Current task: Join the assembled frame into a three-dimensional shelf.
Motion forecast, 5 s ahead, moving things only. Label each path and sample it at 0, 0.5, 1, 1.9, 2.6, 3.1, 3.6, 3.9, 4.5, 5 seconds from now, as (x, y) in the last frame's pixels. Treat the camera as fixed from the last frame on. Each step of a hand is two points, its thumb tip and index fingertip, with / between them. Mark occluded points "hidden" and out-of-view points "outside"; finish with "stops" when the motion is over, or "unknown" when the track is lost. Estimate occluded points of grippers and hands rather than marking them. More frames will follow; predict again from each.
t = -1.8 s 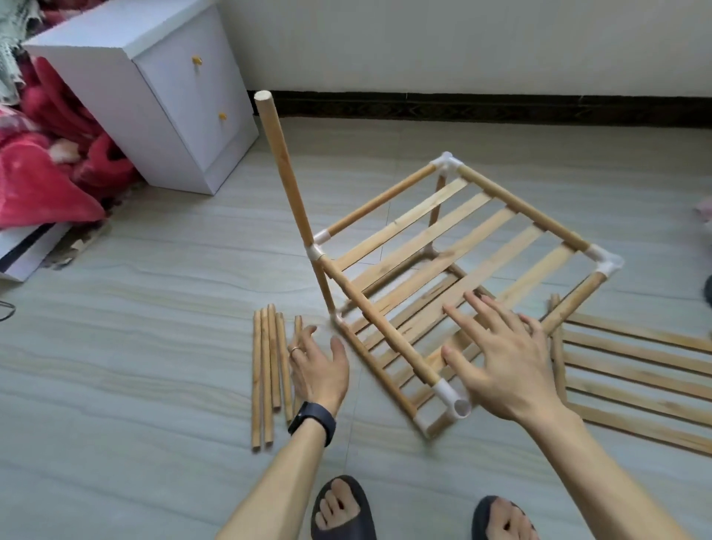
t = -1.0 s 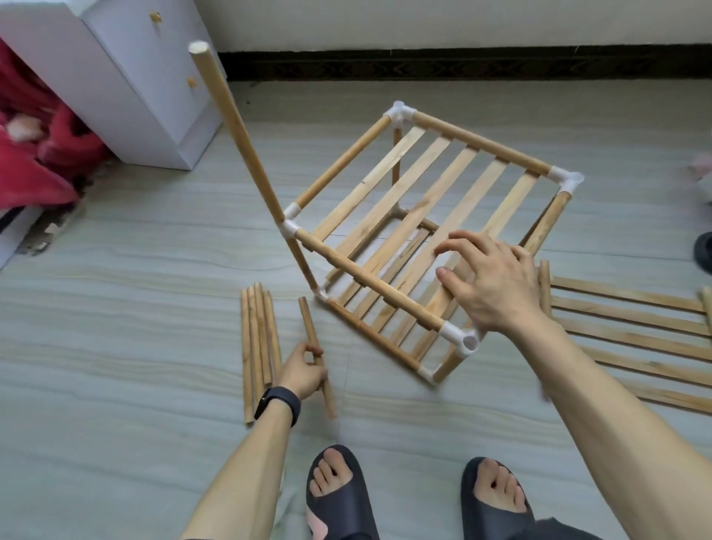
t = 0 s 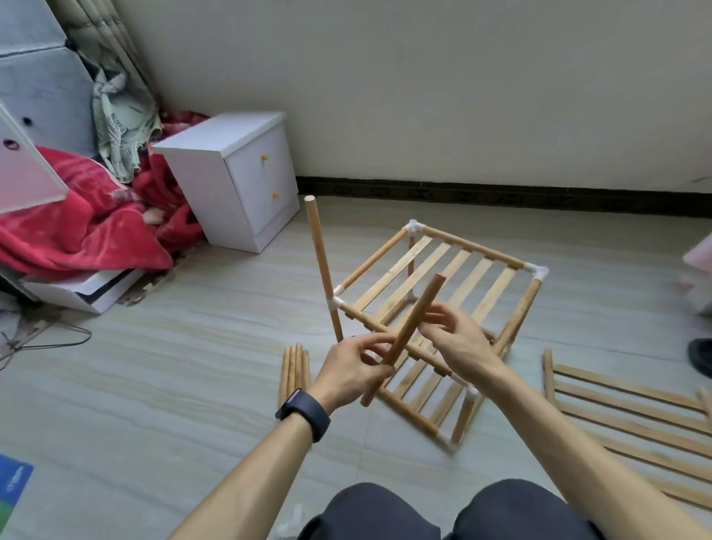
round wooden rod: (403, 340) (490, 354) (562, 318) (584, 302) (569, 318) (558, 311) (559, 305) (561, 306) (559, 304) (545, 319)
left hand: (394, 367)/(402, 335) (479, 375)/(490, 366) (462, 351)/(436, 320) (480, 368)/(461, 331) (459, 366)/(454, 331) (346, 252)/(322, 259) (340, 296)/(342, 327) (339, 301)/(340, 330) (340, 303)/(340, 331) (354, 281)/(334, 289)
right hand: (413, 321)/(411, 311) (504, 354)/(496, 329) (539, 307)/(539, 331) (537, 313)/(549, 339) (534, 332)/(535, 356) (520, 309)/(521, 339) (525, 316)/(521, 343) (517, 327)/(516, 353) (524, 312)/(524, 342) (511, 327)/(514, 356)

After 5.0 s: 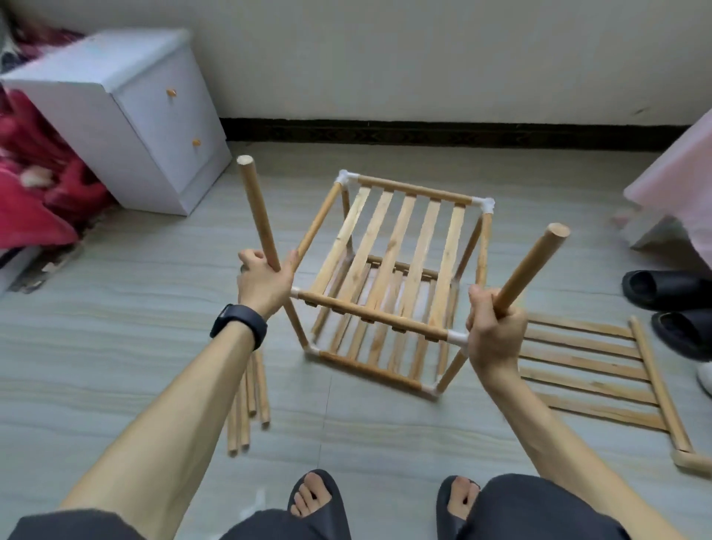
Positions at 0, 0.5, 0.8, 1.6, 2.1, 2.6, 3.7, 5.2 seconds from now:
wooden slatted shelf frame: (389, 267) (420, 278) (425, 281) (394, 278) (411, 293) (389, 293) (398, 299) (388, 309)
round wooden rod: (514, 287) (331, 280) (312, 268) (246, 188) (331, 140) (284, 157) stops
round wooden rod: (250, 384) (250, 384) (250, 384) (250, 384) (250, 384) (250, 384) (181, 280) (315, 310)
left hand: (293, 247)/(271, 259) (350, 323)/(337, 294) (341, 321)/(324, 306) (341, 287)/(293, 274) (301, 317)/(302, 293) (264, 361)/(266, 367) (169, 240)/(179, 268) (328, 383)/(325, 392)
right hand: (472, 289)/(476, 322) (397, 348)/(407, 300) (429, 353)/(431, 307) (433, 345)/(425, 325) (349, 346)/(356, 320) (315, 336)/(340, 286) (329, 345)/(347, 298) (283, 305)/(307, 337)

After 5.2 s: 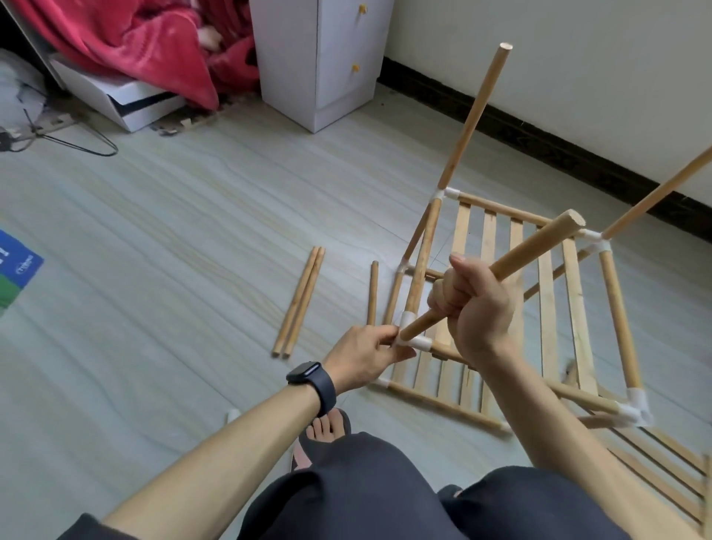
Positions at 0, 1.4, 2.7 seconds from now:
wooden slatted shelf frame: (512, 312) (526, 296) (528, 275)
round wooden rod: (489, 276) (444, 272) (431, 227)
left hand: (416, 347)/(406, 353) (485, 182)/(473, 225) (358, 333)/(365, 333)
right hand: (447, 256)/(464, 297) (415, 323)/(435, 329) (421, 295)/(437, 306)

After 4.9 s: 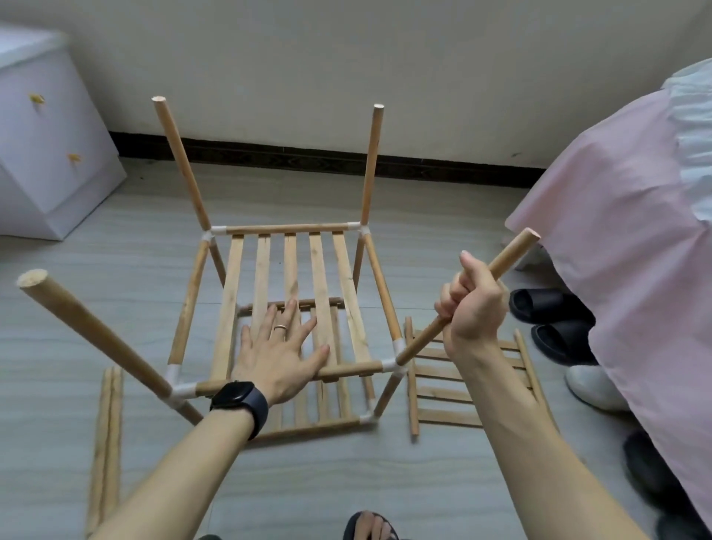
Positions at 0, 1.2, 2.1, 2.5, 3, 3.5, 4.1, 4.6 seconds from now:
wooden slatted shelf frame: (291, 312) (291, 310) (294, 313) (283, 340) (256, 366) (253, 360) (252, 348) (276, 338)
round wooden rod: (100, 337) (100, 337) (100, 337) (100, 337) (120, 361) (126, 348) (127, 352) (116, 325)
round wooden rod: (465, 298) (489, 307) (450, 320) (440, 320) (432, 332) (424, 331) (418, 336) (429, 331)
left hand: (326, 343)/(312, 311) (326, 345)/(312, 315) (334, 346)/(321, 319) (256, 346)/(266, 307) (61, 227)/(74, 287) (86, 227)/(100, 286) (65, 235)/(79, 299) (137, 289)/(133, 338)
right hand: (461, 254)/(472, 287) (485, 277)/(500, 303) (426, 301)/(438, 329) (418, 292)/(418, 326) (448, 234)/(446, 285) (433, 235)/(445, 284) (418, 249)/(439, 295) (390, 325)/(398, 360)

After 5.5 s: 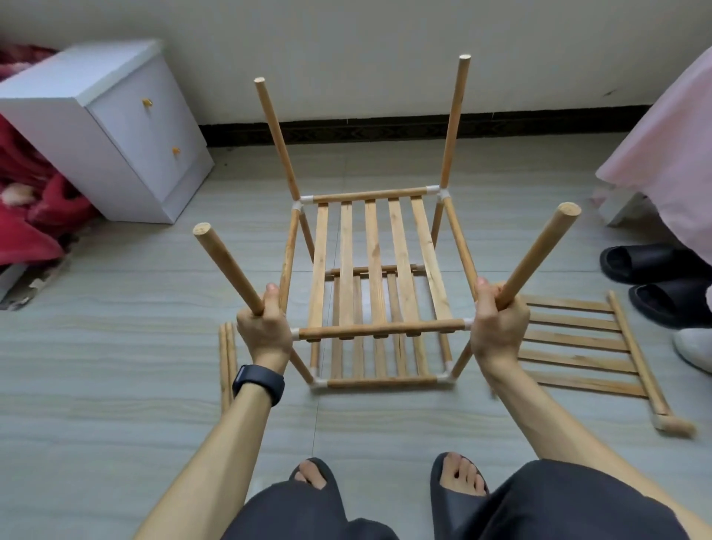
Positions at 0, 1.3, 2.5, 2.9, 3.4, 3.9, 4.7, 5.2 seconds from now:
wooden slatted shelf frame: (375, 278) (375, 277) (386, 271) (384, 266) (386, 275) (375, 283) stops
round wooden rod: (243, 284) (246, 284) (224, 293) stops
round wooden rod: (523, 273) (532, 258) hidden hidden (516, 252) stops
white plastic corner connector: hidden hidden (245, 499) (243, 457) (240, 392) (169, 166) (188, 201) (186, 215)
left hand: (270, 285)/(275, 316) (259, 238)/(266, 281) (235, 478)/(217, 467) (269, 494)/(255, 478) (244, 376)/(241, 378) (143, 160)/(164, 136) (170, 181)/(197, 165) (180, 199)/(200, 183)
right hand: (482, 278)/(480, 306) (500, 232)/(501, 268) (276, 365)/(279, 303) (278, 351)/(279, 302) (299, 360)/(271, 303) (234, 112)/(221, 136) (229, 195)/(226, 183) (232, 212)/(232, 209)

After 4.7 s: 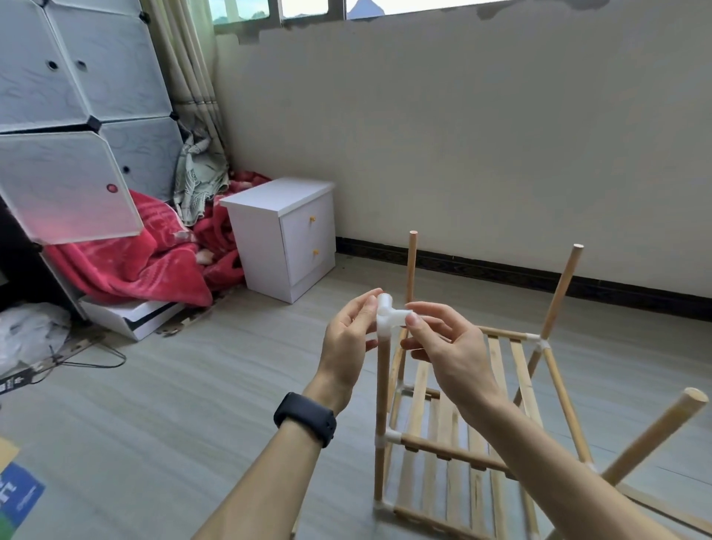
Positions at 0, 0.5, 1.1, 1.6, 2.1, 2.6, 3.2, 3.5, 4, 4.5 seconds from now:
white plastic corner connector: (388, 315) (384, 323) (379, 331) (372, 329) (378, 328) (393, 331) (396, 331) (384, 326) stops
left hand: (371, 296)/(385, 289) (377, 310)/(384, 300) (374, 318)/(383, 310) (367, 318)/(378, 308) (371, 316)/(392, 309) (384, 305)/(391, 324) (385, 306)/(393, 326) (356, 298)/(398, 314) (391, 319)/(395, 328) (392, 313)/(396, 324)
right hand: (410, 316)/(406, 307) (404, 326)/(402, 323) (399, 331)/(397, 332) (394, 328)/(389, 326) (398, 341)/(391, 359) (424, 458)/(398, 431) (412, 437)/(406, 434) stops

